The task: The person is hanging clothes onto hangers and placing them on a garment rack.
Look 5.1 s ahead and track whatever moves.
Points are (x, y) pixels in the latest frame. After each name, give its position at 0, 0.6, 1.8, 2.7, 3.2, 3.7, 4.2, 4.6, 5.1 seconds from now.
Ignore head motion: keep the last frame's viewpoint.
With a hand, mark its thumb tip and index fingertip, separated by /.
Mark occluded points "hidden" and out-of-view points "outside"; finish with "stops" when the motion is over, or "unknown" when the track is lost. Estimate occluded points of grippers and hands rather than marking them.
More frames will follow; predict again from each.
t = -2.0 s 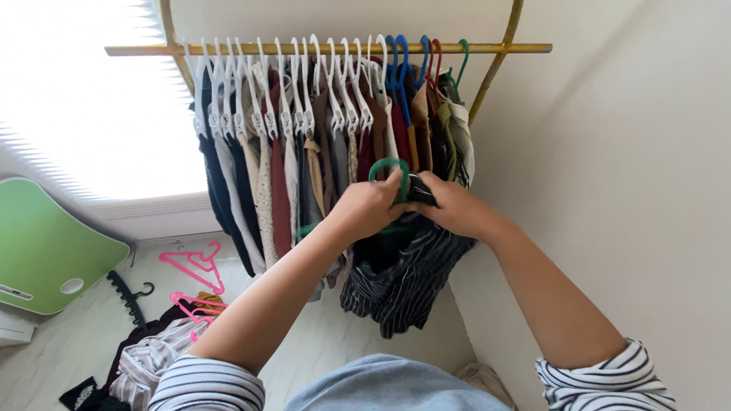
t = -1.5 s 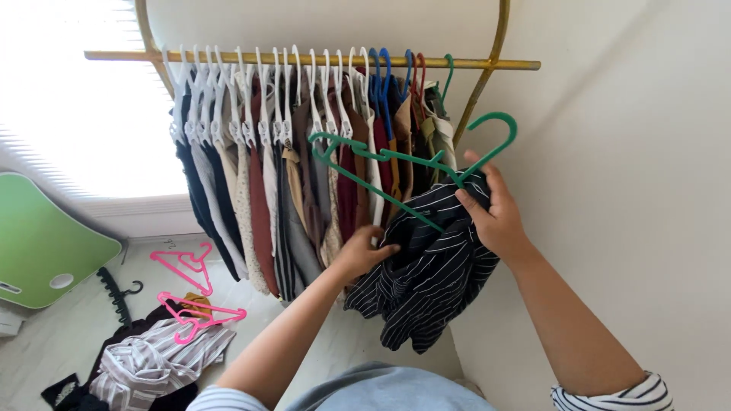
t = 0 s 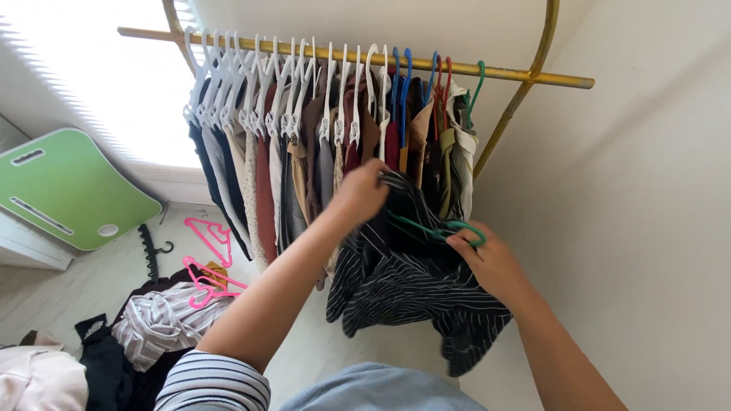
black pinstriped shirt: (413, 280) (443, 265) (399, 272) (524, 390) (500, 358) (463, 258) (469, 223) (471, 205) (456, 185)
green plastic hanger: (443, 235) (480, 208) (452, 212) (559, 312) (557, 247) (485, 169) (495, 99) (477, 92) (470, 94)
left hand: (381, 182)/(381, 170) (370, 235)/(376, 196) (345, 213)/(342, 204) (395, 225)/(399, 202) (445, 235)/(457, 206) (416, 222)/(423, 197) (430, 200)/(434, 179) (449, 194)/(454, 173) (446, 200)/(450, 175)
right hand: (452, 238)/(454, 245) (501, 185)/(494, 207) (468, 252)/(467, 221) (596, 373)/(589, 343) (555, 292)/(560, 271) (490, 207)/(494, 196) (488, 149)/(493, 134) (465, 149)/(467, 126) (437, 189)/(447, 164)

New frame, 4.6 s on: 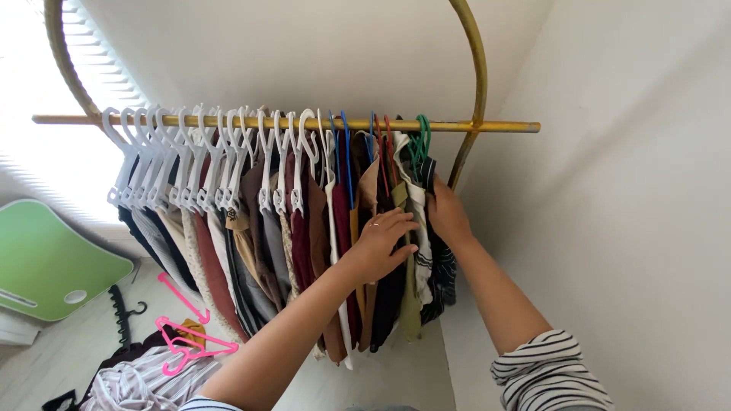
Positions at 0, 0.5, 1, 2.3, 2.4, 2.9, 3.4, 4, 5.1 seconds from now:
black pinstriped shirt: (439, 257) (423, 233) (423, 241) (429, 258) (429, 258) (425, 259) (418, 245) (431, 231) hidden
left hand: (413, 249)/(417, 225) (412, 252)/(416, 224) (418, 256)/(411, 219) (399, 243)/(404, 218) (400, 243)/(402, 219) (401, 248)/(403, 220) (400, 248)/(405, 225) (339, 309)/(343, 274) outside
right hand: (429, 193)/(428, 170) (407, 234)/(415, 208) (405, 234)/(408, 208) (400, 149)/(407, 147) (408, 155)/(411, 146) (408, 192)/(419, 179) (411, 293)/(422, 268) (392, 288)/(401, 257) outside

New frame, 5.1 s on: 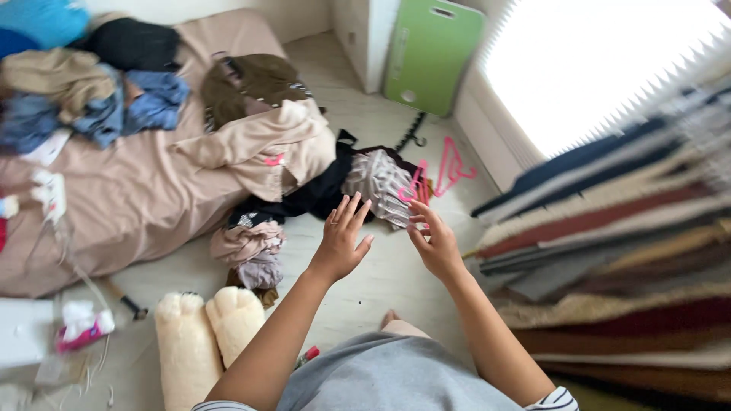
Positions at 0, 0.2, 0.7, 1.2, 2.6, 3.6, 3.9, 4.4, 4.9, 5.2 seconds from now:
beige lace-trimmed blouse: (274, 146) (274, 146) (274, 146) (274, 146) (274, 146) (258, 140) (260, 131) (264, 123) (278, 125) (294, 130)
pink plastic hanger: (273, 160) (273, 160) (273, 160) (273, 160) (273, 160) (263, 146) (254, 110) (249, 59) (278, 60) (302, 81)
left hand: (372, 239)/(368, 202) (346, 238)/(337, 204) (305, 220)/(286, 193) (281, 194)/(258, 171) (270, 178)/(258, 164) (271, 186)/(262, 175) (261, 172)/(254, 159) (240, 115)/(226, 94) (255, 109)/(251, 101) (264, 114)/(269, 113)
right hand: (410, 228)/(412, 201) (390, 223)/(389, 199) (372, 186)/(367, 164) (333, 158)/(323, 139) (301, 158)/(290, 153) (275, 154)/(272, 147) (265, 116)/(268, 115) (254, 65)/(251, 64) (279, 57)/(289, 59) (310, 77)/(318, 81)

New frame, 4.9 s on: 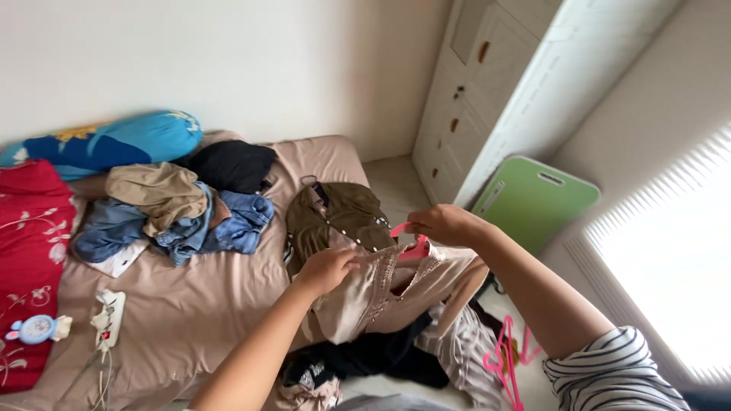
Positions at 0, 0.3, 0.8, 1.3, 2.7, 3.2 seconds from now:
beige lace-trimmed blouse: (383, 288) (401, 298) (441, 353) (496, 341) outside outside
pink plastic hanger: (416, 247) (441, 275) (495, 359) (643, 345) outside outside
left hand: (359, 264)/(355, 253) (369, 273)/(374, 271) (396, 344)/(405, 343) (488, 312)/(500, 307) outside outside
right hand: (408, 231)/(412, 229) (440, 260)/(442, 260) (508, 361)/(503, 358) (637, 363)/(654, 312) outside outside

